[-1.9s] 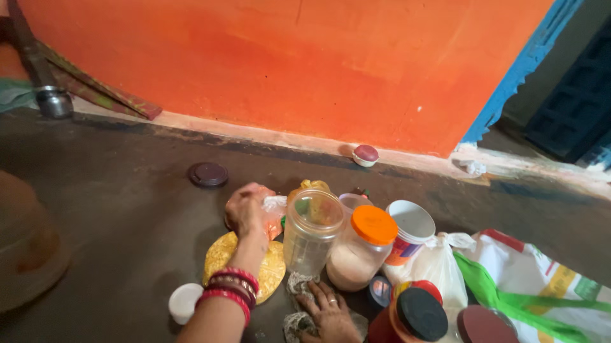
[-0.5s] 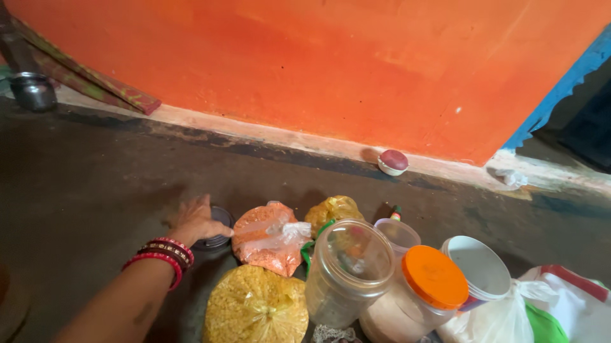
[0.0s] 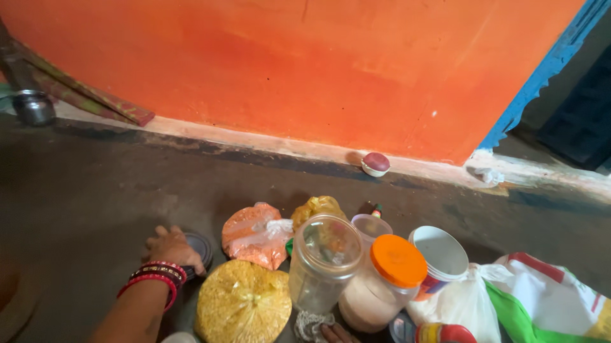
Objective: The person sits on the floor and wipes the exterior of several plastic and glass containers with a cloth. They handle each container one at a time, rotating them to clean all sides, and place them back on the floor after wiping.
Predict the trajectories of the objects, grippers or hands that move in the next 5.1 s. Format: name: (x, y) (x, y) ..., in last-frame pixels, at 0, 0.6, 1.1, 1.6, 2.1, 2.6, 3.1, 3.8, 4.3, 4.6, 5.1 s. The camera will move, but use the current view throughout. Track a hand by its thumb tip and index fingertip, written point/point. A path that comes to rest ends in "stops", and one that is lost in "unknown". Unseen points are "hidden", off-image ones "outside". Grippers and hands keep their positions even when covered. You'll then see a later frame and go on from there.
dark purple round lid: (190, 254) (264, 224) (341, 269) (348, 295) (327, 296) (319, 267) (313, 271) (305, 256) (307, 266) (310, 270) (314, 278)
grey knitted cloth: (313, 325) outside outside outside (377, 336) (310, 323) (323, 298) outside (313, 330) (308, 319) (305, 328)
left hand: (199, 272)/(176, 236) (291, 235)/(232, 186) (375, 288)/(296, 221) (293, 253)/(335, 236) (293, 250)/(317, 215) (296, 245)/(327, 218) (287, 236)/(318, 209) (272, 230)/(301, 211) (290, 238)/(323, 226) (291, 242)/(323, 234) (292, 238)/(319, 225)
right hand: (312, 335)/(310, 331) outside/(325, 342) (357, 323)/(354, 286) (390, 298)/(369, 294) (408, 302)/(396, 266) (319, 323)/(333, 273) (331, 275)/(342, 247) (322, 314)/(328, 283) (316, 324)/(323, 290) (317, 295)/(329, 260) (308, 325)/(314, 286)

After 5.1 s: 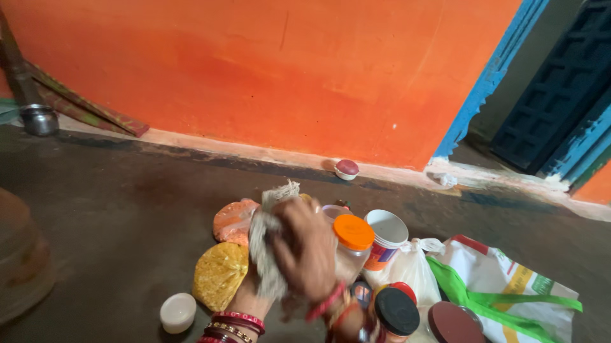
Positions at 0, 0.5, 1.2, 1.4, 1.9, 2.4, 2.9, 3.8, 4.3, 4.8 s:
dark purple round lid: (280, 224) (283, 228) (273, 221) (280, 216) (290, 223) (304, 213) (313, 230) (322, 234) (334, 235) (321, 239)
grey knitted cloth: (268, 238) (301, 236) (290, 244) (275, 261) (284, 269) (343, 229) (331, 222) (342, 217) (351, 216) (335, 233)
left hand: (267, 208)/(287, 198) (267, 204)/(294, 198) (244, 204)/(273, 188) (248, 201)/(274, 185) (263, 206)/(285, 194) (320, 230)/(313, 199) (331, 250)/(338, 231) (334, 259)/(335, 229) (338, 260)/(345, 228) (330, 258)/(333, 234)
right hand: (271, 237)/(274, 213) (300, 194)/(307, 182) (294, 237)/(301, 219) (278, 265)/(280, 241) (289, 268)/(292, 247) (356, 198)/(351, 189) (337, 223)/(337, 206) (337, 188)/(328, 197) (342, 192)/(338, 199) (335, 201)/(332, 201)

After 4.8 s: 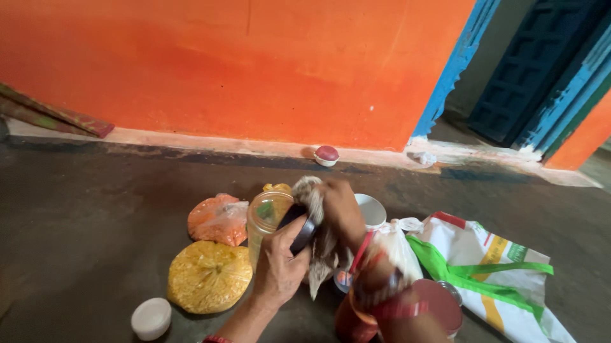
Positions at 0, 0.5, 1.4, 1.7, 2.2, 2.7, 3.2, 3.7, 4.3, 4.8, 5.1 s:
dark purple round lid: (299, 227) (299, 238) (303, 238) (305, 237) (306, 234) (308, 230) (304, 239) (315, 235) (306, 234) (308, 230) (303, 224)
grey knitted cloth: (316, 219) (303, 209) (313, 225) (314, 216) (304, 220) (320, 206) (314, 225) (328, 223) (321, 208) (324, 211) (333, 208)
left hand: (309, 246)/(312, 220) (313, 239)/(311, 230) (312, 246)/(308, 220) (315, 246)/(314, 225) (322, 244)/(316, 234) (316, 249)/(311, 230) (310, 253)/(307, 234) (320, 253)/(316, 234) (312, 248)/(306, 234) (320, 240)/(313, 226) (312, 237)/(310, 236)
right hand: (314, 186)/(312, 187) (304, 204)/(307, 191) (308, 204)/(311, 196) (321, 199)/(323, 194) (311, 217)/(321, 202) (322, 201)/(325, 194) (305, 204)/(297, 198) (311, 182)/(310, 195) (323, 179)/(314, 183) (314, 186)/(309, 185) (337, 182)/(336, 176)

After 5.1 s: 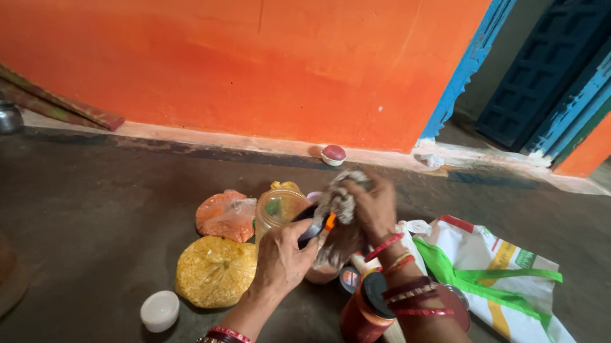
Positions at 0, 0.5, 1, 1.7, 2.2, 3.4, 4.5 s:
dark purple round lid: (309, 225) (301, 217) (313, 221) (305, 221) (297, 206) (295, 203) (282, 217)
grey knitted cloth: (340, 210) (336, 193) (334, 202) (326, 203) (339, 188) (292, 225) (311, 259)
left hand: (319, 239)/(316, 237) (309, 226)/(309, 209) (322, 234)/(320, 211) (310, 228)/(314, 208) (285, 201)/(287, 185) (281, 204)/(282, 189) (261, 193)/(287, 192)
right hand: (344, 184)/(343, 178) (343, 177)/(349, 170) (334, 188)/(336, 177) (334, 204)/(335, 191) (345, 178)/(351, 164) (303, 231)/(305, 211) (324, 219)/(322, 206)

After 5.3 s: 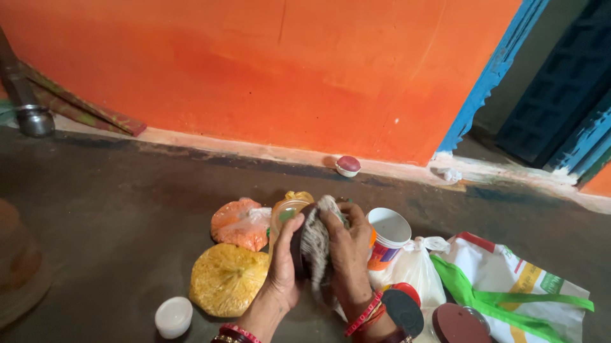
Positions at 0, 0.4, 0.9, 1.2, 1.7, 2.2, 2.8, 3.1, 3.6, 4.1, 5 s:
dark purple round lid: (305, 243) (295, 232) (299, 230) (298, 226) (294, 223) (292, 221) (241, 209) (244, 208) (237, 231) stops
grey knitted cloth: (318, 240) (291, 256) (304, 234) (300, 286) (316, 248) (271, 294) (293, 302) (289, 314) (288, 313) (288, 317) (341, 276)
small white plastic lid: (174, 317) (174, 317) (174, 317) (174, 317) (174, 317) (174, 317) (174, 317) (174, 317) (172, 320) (171, 322) (350, 228)
left hand: (296, 216)/(315, 209) (277, 205)/(300, 209) (291, 210)/(310, 199) (287, 218)/(305, 195) (286, 220)/(308, 201) (274, 207)/(317, 231) (253, 192)/(251, 186) (258, 205)/(227, 189) (244, 212)/(220, 204) (182, 323)/(174, 305) (328, 216)/(343, 211)
right hand: (325, 211)/(327, 208) (297, 262)/(293, 243) (306, 249)/(309, 225) (303, 249)/(288, 249) (336, 217)/(315, 209) (281, 281)/(284, 235) (307, 300)/(306, 280) (301, 307)/(292, 292) (302, 304)/(290, 291) (299, 306)/(287, 293) (364, 254)/(363, 230)

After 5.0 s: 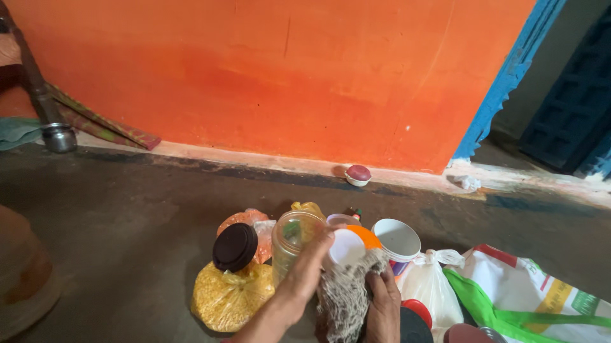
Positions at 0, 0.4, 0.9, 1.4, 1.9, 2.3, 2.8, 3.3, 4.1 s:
grey knitted cloth: (347, 295) (337, 281) (268, 229) (270, 217) (282, 221) (302, 221) (316, 225) (310, 237) (281, 221)
small white plastic lid: (345, 248) (300, 236) (290, 235) (281, 233) (273, 232) (293, 245) (298, 233) (284, 225) hidden
left hand: (330, 232)/(347, 227) (284, 218)/(298, 211) (260, 212)/(285, 210) (258, 209)/(281, 208) (269, 211)/(290, 212) (288, 216)/(304, 220) (292, 214)/(308, 212) (280, 201)/(296, 206) (266, 230)/(292, 224)
right hand: (371, 272)/(371, 246) (359, 257)/(357, 234) (268, 243)/(277, 212) (272, 239)/(279, 218) (285, 237)/(289, 217) (307, 210)/(307, 196) (321, 203)/(324, 194) (316, 223)/(324, 208) (296, 237)/(301, 219)

